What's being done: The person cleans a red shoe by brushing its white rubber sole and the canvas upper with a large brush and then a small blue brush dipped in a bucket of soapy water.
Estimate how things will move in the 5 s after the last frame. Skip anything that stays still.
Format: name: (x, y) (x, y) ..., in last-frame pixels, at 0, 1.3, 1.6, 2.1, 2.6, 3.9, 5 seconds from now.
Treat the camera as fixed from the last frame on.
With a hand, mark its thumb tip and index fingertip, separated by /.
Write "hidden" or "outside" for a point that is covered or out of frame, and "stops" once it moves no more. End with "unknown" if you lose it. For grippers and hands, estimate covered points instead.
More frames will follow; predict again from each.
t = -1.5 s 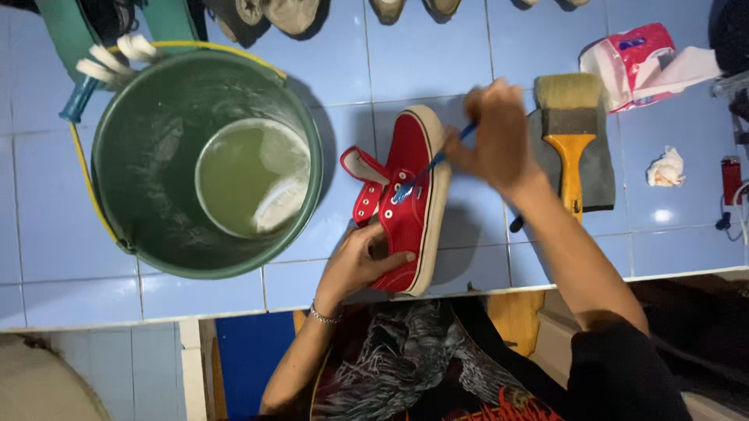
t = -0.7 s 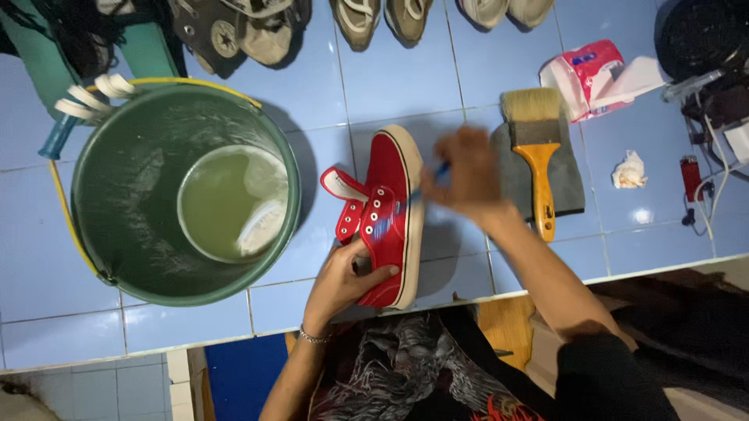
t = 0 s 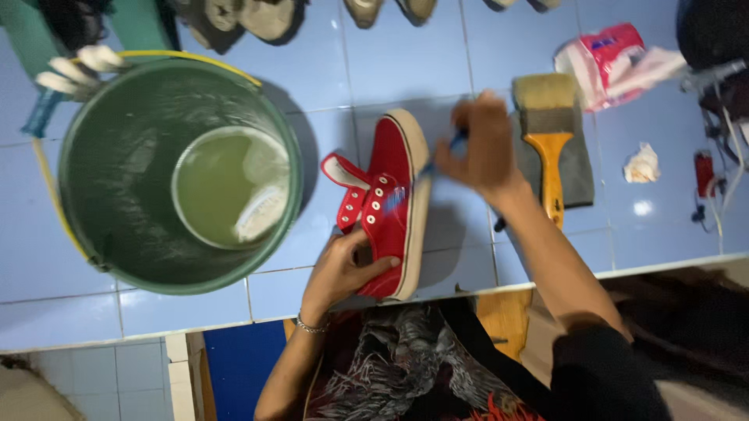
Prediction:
red canvas shoe: (390, 206) (397, 204) (394, 204) (392, 203) (390, 206) (373, 207) (373, 207)
blue toothbrush: (426, 172) (426, 217) (425, 210) (418, 198) (405, 191) (423, 105) hidden
left hand: (392, 268)/(386, 252) (402, 265)/(394, 250) (400, 266)/(392, 250) (400, 263)/(382, 255) (394, 266)/(386, 256) (286, 335)/(288, 334) (156, 309)/(194, 264)
right hand: (436, 150)/(454, 134) (441, 176)/(450, 168) (439, 171)/(446, 169) (439, 155)/(446, 150) (433, 147)/(438, 135) (447, 144)/(434, 129) (196, 170)/(198, 166)

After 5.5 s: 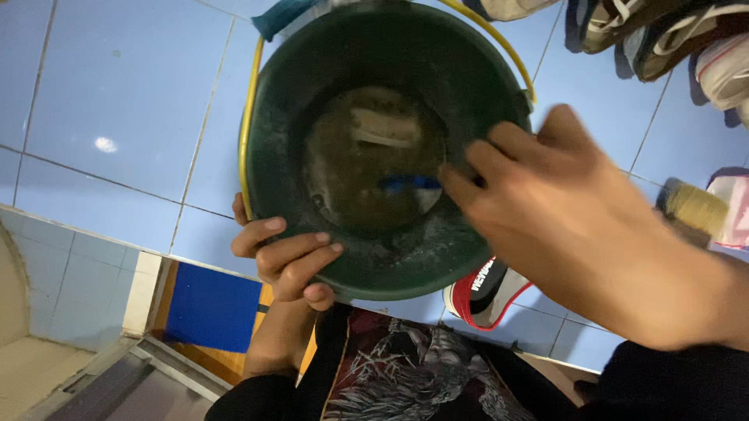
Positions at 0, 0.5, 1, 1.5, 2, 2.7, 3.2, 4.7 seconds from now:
red canvas shoe: (486, 292) (486, 292) (562, 247) (545, 243) (538, 243) (527, 237) (509, 232) (506, 236)
blue toothbrush: (431, 182) (538, 195) (592, 260) (543, 284) (557, 252) (534, 264) (541, 257) (511, 293)
left hand: (305, 303)/(339, 252) (390, 393)/(403, 365) (555, 291)/(552, 285) (524, 274)/(517, 272) (516, 272)/(508, 270) (498, 266)/(489, 267) (476, 255)/(473, 255) (470, 247)/(463, 264)
right hand: (500, 187)/(479, 199) (596, 243)/(586, 209) (601, 307)/(587, 290) (563, 311)/(557, 288) (562, 294)/(560, 266) (550, 308)/(540, 284) (552, 302)/(540, 279) (538, 310)/(527, 294)

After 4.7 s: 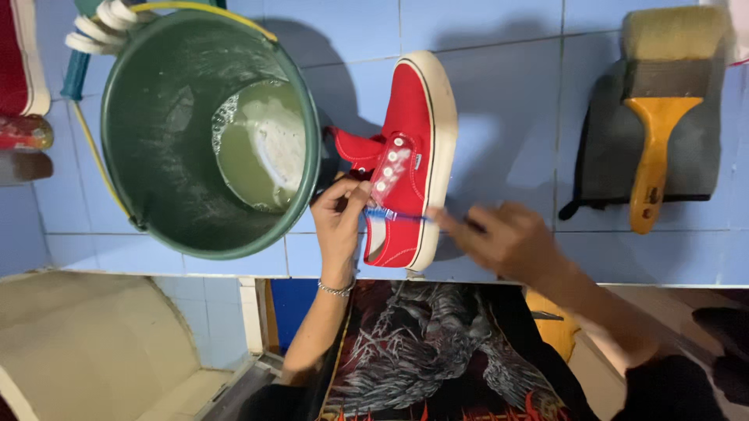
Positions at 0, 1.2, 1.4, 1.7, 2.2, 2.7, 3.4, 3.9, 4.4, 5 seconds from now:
blue toothbrush: (419, 218) (444, 159) (421, 189) (434, 173) (434, 173) (445, 164) (447, 174) (455, 165) (457, 173) (432, 173)
right hand: (461, 226)/(432, 213) (468, 196)/(456, 174) (454, 214)/(446, 195) (466, 195)/(453, 173) (467, 196)/(457, 179) (467, 210)/(467, 192) (475, 209)/(460, 195) (475, 199)/(480, 193) (482, 163)/(504, 158) (458, 130)/(476, 115)

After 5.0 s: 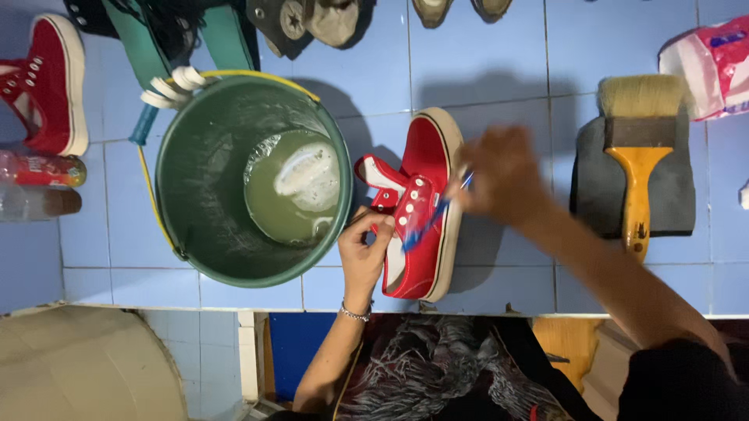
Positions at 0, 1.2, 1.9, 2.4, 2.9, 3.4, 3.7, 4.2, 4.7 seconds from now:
red canvas shoe: (421, 207) (417, 210) (410, 211) (409, 215) (412, 215) (430, 230) (428, 222) (439, 218) (439, 229)
blue toothbrush: (438, 212) (438, 164) (474, 105) (501, 80) (485, 82) (490, 92) (473, 148) (474, 142) (455, 153)
left hand: (392, 222)/(394, 237) (385, 219)/(386, 229) (375, 218)/(383, 235) (377, 221)/(386, 235) (383, 222)/(390, 237) (405, 221)/(394, 240) (405, 214)/(397, 229) (410, 218)/(393, 231) (416, 225)/(401, 238)
right hand: (460, 174)/(475, 161) (441, 118)/(442, 93) (494, 76)/(498, 63) (509, 77)/(495, 90) (499, 75)/(493, 93) (499, 79)/(491, 86) (483, 108)/(479, 107) (473, 123)/(476, 101) (448, 117)/(463, 100)

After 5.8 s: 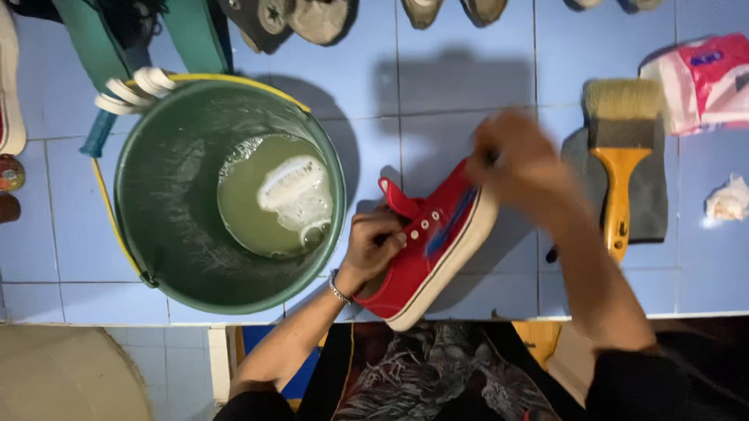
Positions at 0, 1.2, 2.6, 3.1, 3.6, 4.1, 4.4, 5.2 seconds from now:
blue toothbrush: (459, 208) (471, 182) (450, 205) (446, 238) (441, 235) (457, 236) (454, 250) (458, 237)
left hand: (408, 238)/(399, 252) (411, 242)/(400, 255) (399, 232)/(392, 250) (398, 231)/(393, 249) (417, 229)/(400, 254) (416, 221)/(403, 250) (411, 224)/(402, 255) (419, 228)/(407, 261)
right hand: (469, 168)/(484, 159) (476, 140)/(484, 128) (451, 155)/(468, 149) (456, 177)/(476, 180) (477, 194)/(496, 193) (488, 191)/(497, 202) (476, 204)/(492, 212) (479, 175)/(485, 175)

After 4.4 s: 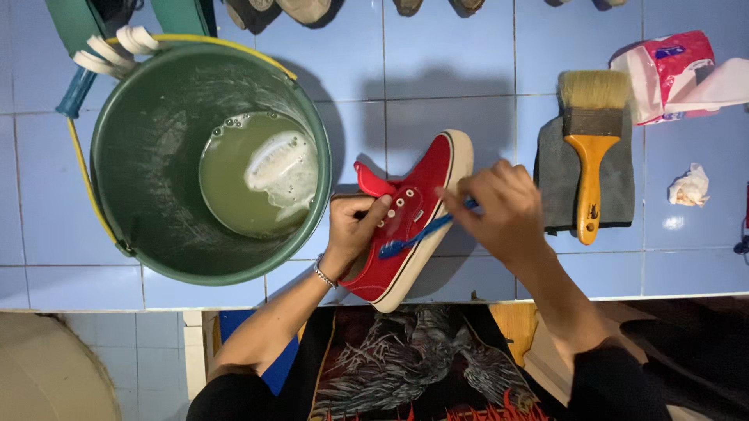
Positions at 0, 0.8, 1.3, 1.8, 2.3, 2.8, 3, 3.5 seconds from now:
red canvas shoe: (407, 222) (407, 223) (405, 222) (404, 226) (415, 222) (413, 180) (415, 174) (421, 181)
blue toothbrush: (433, 227) (437, 215) (424, 208) (412, 197) (460, 172) (518, 173) (486, 202) (449, 207)
left hand: (392, 201)/(383, 233) (399, 203)/(387, 236) (377, 198)/(367, 235) (352, 190)/(375, 231) (381, 236)/(394, 229) (420, 218)/(397, 222) (432, 227)/(412, 222) (424, 224)/(413, 229)
right hand: (455, 182)/(469, 189) (457, 154)/(463, 154) (444, 153)/(453, 152) (429, 153)/(440, 154) (490, 124)/(494, 131) (515, 204)/(507, 218) (505, 231)/(492, 211) (475, 227)/(476, 234)

